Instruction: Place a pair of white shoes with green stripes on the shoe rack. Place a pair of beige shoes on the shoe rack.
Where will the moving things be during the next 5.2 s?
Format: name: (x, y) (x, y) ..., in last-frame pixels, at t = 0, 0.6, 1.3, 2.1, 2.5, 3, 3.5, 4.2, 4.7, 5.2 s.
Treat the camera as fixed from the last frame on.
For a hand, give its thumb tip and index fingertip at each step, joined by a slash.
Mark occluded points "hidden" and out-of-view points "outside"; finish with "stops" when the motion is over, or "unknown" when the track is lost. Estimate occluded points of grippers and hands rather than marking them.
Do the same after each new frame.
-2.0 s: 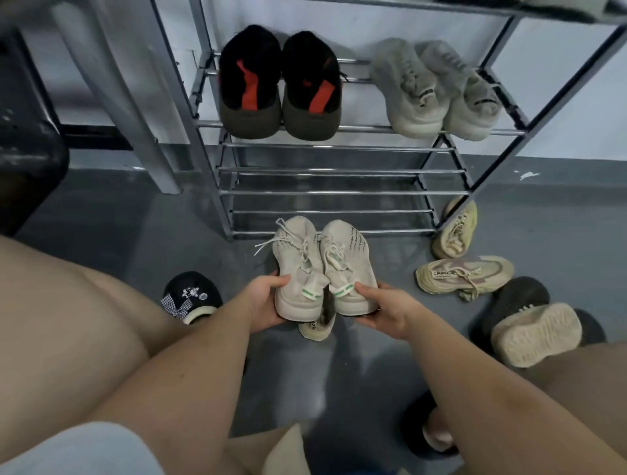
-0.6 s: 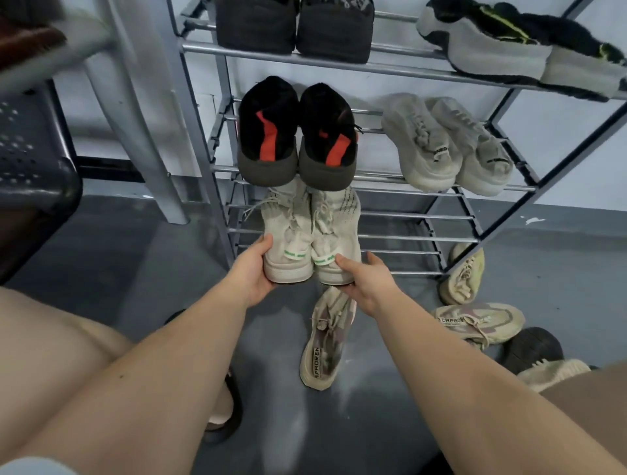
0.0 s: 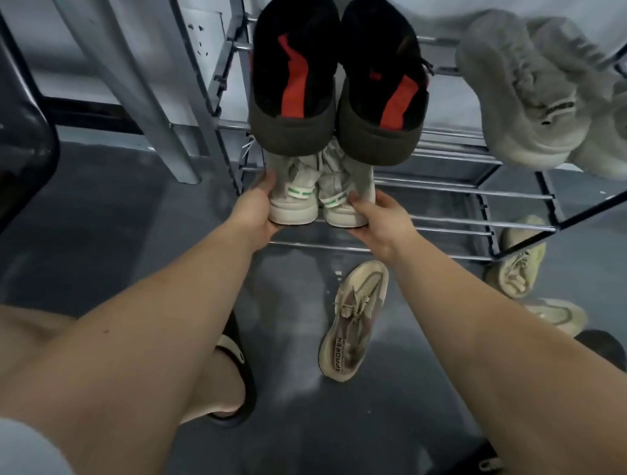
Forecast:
white shoe with green stripes: (347, 188) (345, 188) (343, 182) (340, 174) stops
beige patterned sneaker with lettered tab: (554, 315) (554, 315) (554, 315) (554, 315) (554, 315) (554, 315) (526, 319) (505, 326) (431, 331) (406, 333)
left hand: (276, 171)/(283, 173) (304, 216)/(265, 187) (298, 198)/(256, 167) (450, 356)/(460, 298) (481, 370)/(492, 321) (503, 319)/(503, 286) (489, 313)/(475, 303) (479, 332)/(449, 314) (407, 358)/(379, 337) (361, 344)/(332, 331)
right hand: (346, 195)/(351, 194) (337, 216)/(365, 197) (336, 203)/(360, 185) (505, 364)/(541, 319) (547, 398)/(583, 364) (523, 340)/(539, 338) (514, 316)/(501, 333) (486, 324)/(475, 327) (411, 355)/(414, 354) (395, 360)/(395, 354)

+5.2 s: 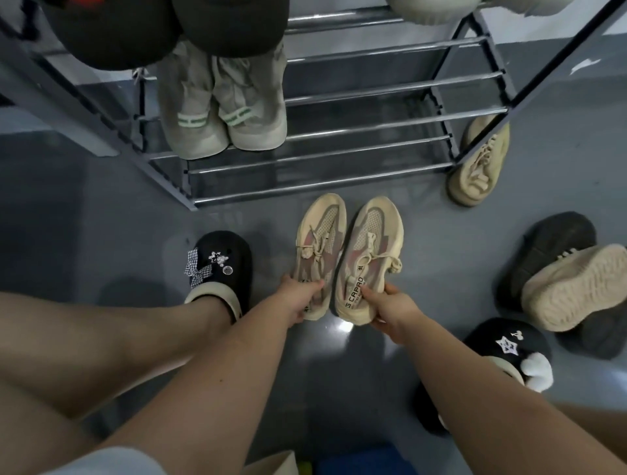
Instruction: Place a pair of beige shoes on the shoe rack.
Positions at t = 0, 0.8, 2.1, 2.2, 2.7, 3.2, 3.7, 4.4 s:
beige patterned sneaker with lettered tab: (319, 255) (341, 258) (386, 126) (383, 121) (383, 110) (388, 105) (387, 96) (392, 90)
beige patterned sneaker with lettered tab: (369, 259) (403, 260) (476, 114) (466, 111) (454, 104) (455, 100) (451, 92) (449, 86)
left hand: (325, 281)/(298, 275) (339, 294)/(346, 294) (392, 166)/(395, 164) (390, 155)/(389, 152) (394, 130)/(367, 137) (407, 153)/(355, 108) (403, 134)/(362, 98) (397, 116)/(357, 79)
right hand: (359, 287)/(361, 282) (399, 291)/(397, 290) (479, 158)/(480, 158) (471, 149)/(470, 149) (467, 125)/(464, 133) (456, 151)/(483, 131) (453, 126)/(474, 109) (447, 108)/(485, 93)

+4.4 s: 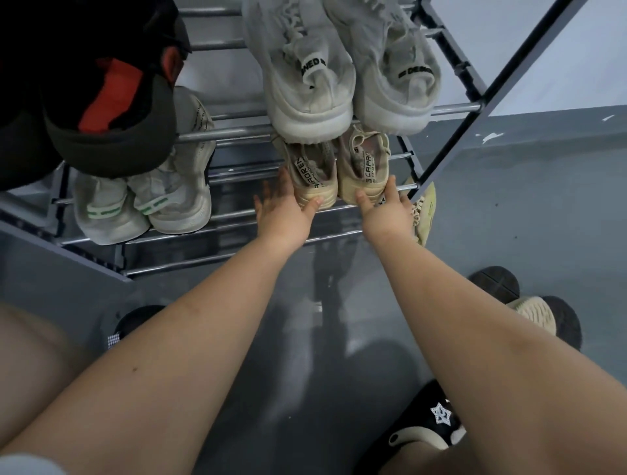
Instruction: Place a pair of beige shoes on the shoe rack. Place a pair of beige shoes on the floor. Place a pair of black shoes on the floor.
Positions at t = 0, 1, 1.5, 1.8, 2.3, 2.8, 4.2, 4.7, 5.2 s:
beige knit shoe with yellow streak: (534, 313) (534, 313) (534, 313) (534, 313) (519, 342) (518, 311) (347, 310) (349, 308) (349, 298)
left hand: (316, 196)/(279, 163) (462, 354)/(461, 296) (508, 345)/(508, 299) (487, 351)/(483, 313) (474, 353)/(465, 339) (483, 339)/(484, 320) (336, 319)/(336, 321) (368, 302)/(361, 274) (448, 335)/(441, 314)
right hand: (359, 188)/(393, 173) (545, 362)/(563, 308) (585, 376)/(581, 332) (523, 374)/(538, 341) (500, 363)/(526, 353) (504, 318)/(500, 314) (348, 327)/(345, 324) (386, 308)/(395, 294) (469, 337)/(501, 318)

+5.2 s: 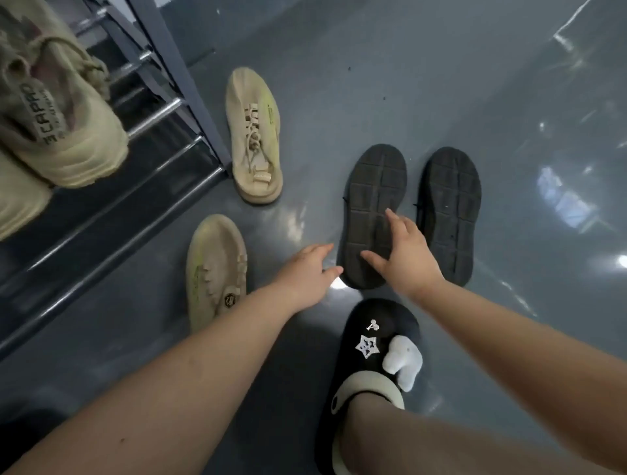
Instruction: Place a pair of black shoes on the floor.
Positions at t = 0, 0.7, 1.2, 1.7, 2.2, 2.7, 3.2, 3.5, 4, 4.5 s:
black shoe with orange marks: (373, 214) (335, 201) (294, 211) (288, 224) (298, 257) (298, 268) (286, 279) (286, 279) (294, 279) (293, 280)
left hand: (340, 263)/(329, 239) (315, 240)/(305, 217) (275, 245)/(244, 206) (258, 244)/(251, 241) (287, 296)/(279, 279) (288, 316)/(282, 298) (272, 338)/(258, 311) (261, 334)/(248, 303) (271, 339)/(261, 310) (273, 307)/(262, 272)
right hand: (363, 251)/(390, 208) (332, 246)/(348, 222) (275, 226)/(273, 228) (282, 252)/(268, 243) (295, 283)/(289, 280) (295, 306)/(295, 285) (284, 325)/(282, 305) (282, 325)/(284, 301) (291, 329)/(293, 304) (286, 323)/(297, 284)

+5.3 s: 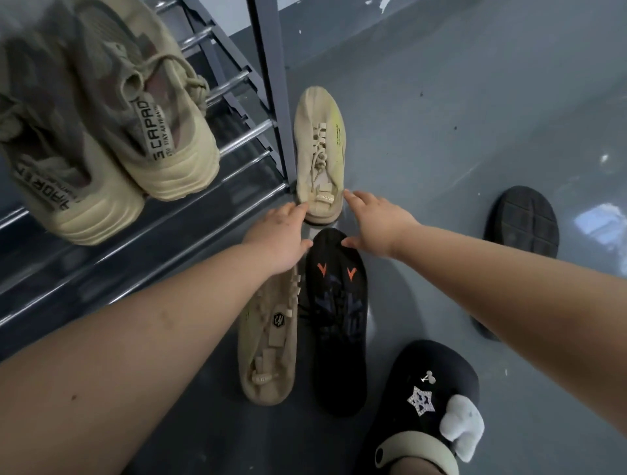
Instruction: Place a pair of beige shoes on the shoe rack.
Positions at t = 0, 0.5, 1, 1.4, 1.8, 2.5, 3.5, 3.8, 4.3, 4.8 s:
beige knit shoe with yellow streak: (269, 328) (269, 328) (269, 328) (269, 328) (271, 314) (223, 330) outside outside outside outside
beige knit shoe with yellow streak: (320, 155) (320, 156) (327, 179) (320, 263) (325, 270) (316, 282) outside outside (14, 435) outside
left hand: (312, 235)/(307, 194) (323, 226)/(315, 191) (321, 246)/(315, 200) (294, 342)/(280, 280) (273, 345)/(251, 336) (234, 354)/(238, 357) outside outside outside/(20, 472) outside
right hand: (339, 239)/(344, 183) (320, 223)/(340, 179) (332, 211)/(355, 199) (333, 324)/(345, 278) (328, 323)/(342, 293) (350, 328)/(346, 292) outside/(169, 438) outside/(156, 413) (103, 434)/(128, 386) (61, 374)/(70, 341)

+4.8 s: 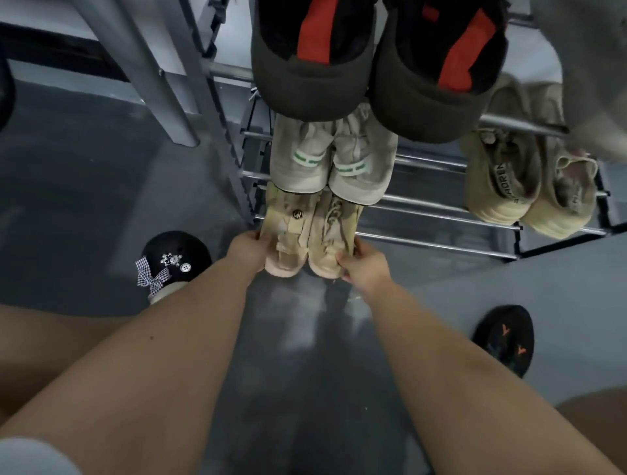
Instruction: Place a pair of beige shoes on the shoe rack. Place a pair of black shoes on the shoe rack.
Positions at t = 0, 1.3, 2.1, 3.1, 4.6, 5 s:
beige knit shoe with yellow streak: (289, 231) (285, 212) (297, 217) stops
beige knit shoe with yellow streak: (333, 235) (329, 217) (336, 205) stops
left hand: (271, 233)/(269, 237) (291, 243)/(255, 215) (465, 375)/(459, 308) outside outside outside/(626, 322)
right hand: (336, 255)/(341, 239) (327, 249)/(356, 214) (489, 406)/(529, 349) outside outside outside

